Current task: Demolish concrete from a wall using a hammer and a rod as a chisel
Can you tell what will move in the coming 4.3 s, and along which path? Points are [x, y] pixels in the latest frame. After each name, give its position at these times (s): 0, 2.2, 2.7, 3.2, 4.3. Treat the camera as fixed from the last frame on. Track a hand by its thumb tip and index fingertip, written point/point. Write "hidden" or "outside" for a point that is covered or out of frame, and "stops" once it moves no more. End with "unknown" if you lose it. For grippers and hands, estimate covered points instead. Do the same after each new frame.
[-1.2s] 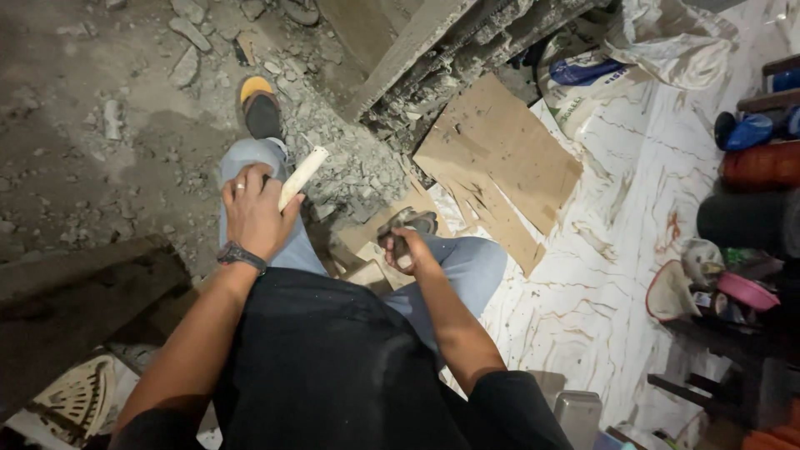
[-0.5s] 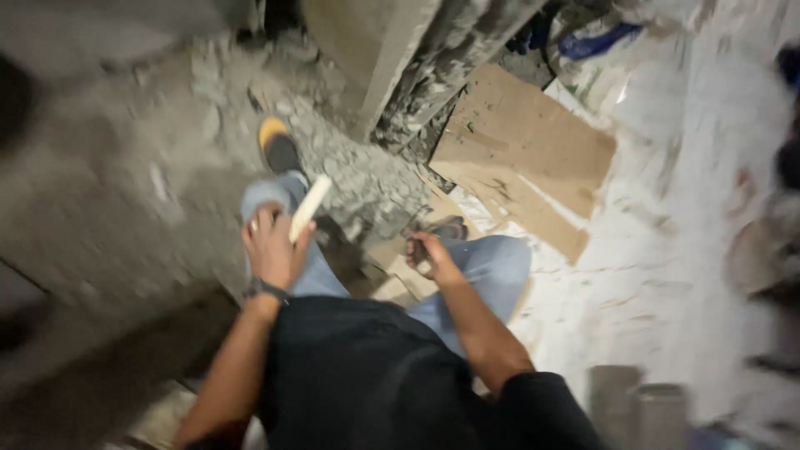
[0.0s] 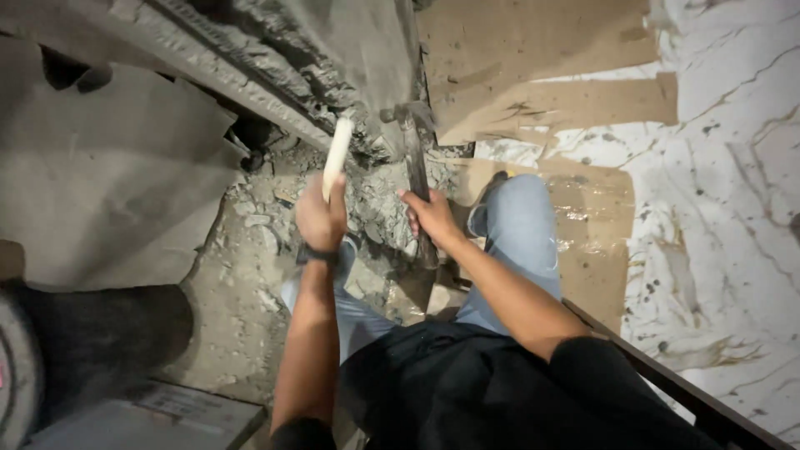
white chisel rod: [336, 160] [430, 242] [417, 239] [417, 237] [416, 232]
dark-handled hammer: [418, 175] [445, 240] [431, 242] stops
left hand: [340, 179]/[336, 185] [214, 249]/[203, 249] [316, 293]/[289, 285] [353, 293]/[331, 279] [334, 280]/[302, 264]
right hand: [403, 194]/[412, 210] [431, 223]/[428, 221] [411, 224]/[414, 229] [411, 222]/[412, 229] [413, 217]/[412, 223]

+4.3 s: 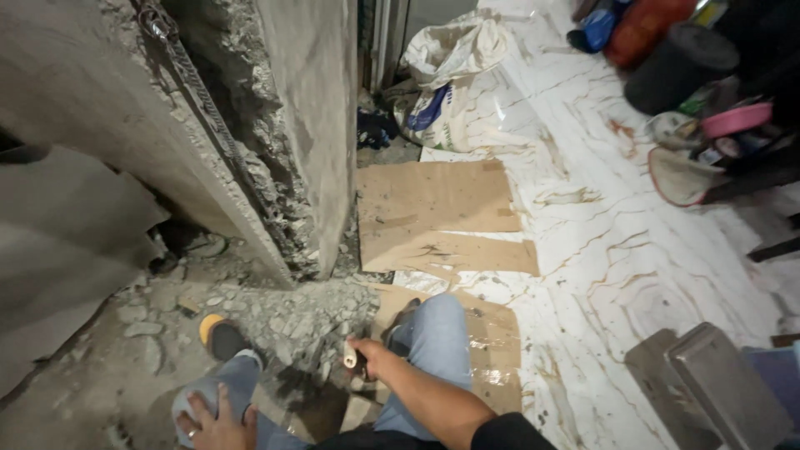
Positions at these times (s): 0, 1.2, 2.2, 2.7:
left hand: [256, 406]/[222, 385] [228, 367]/[209, 377] stops

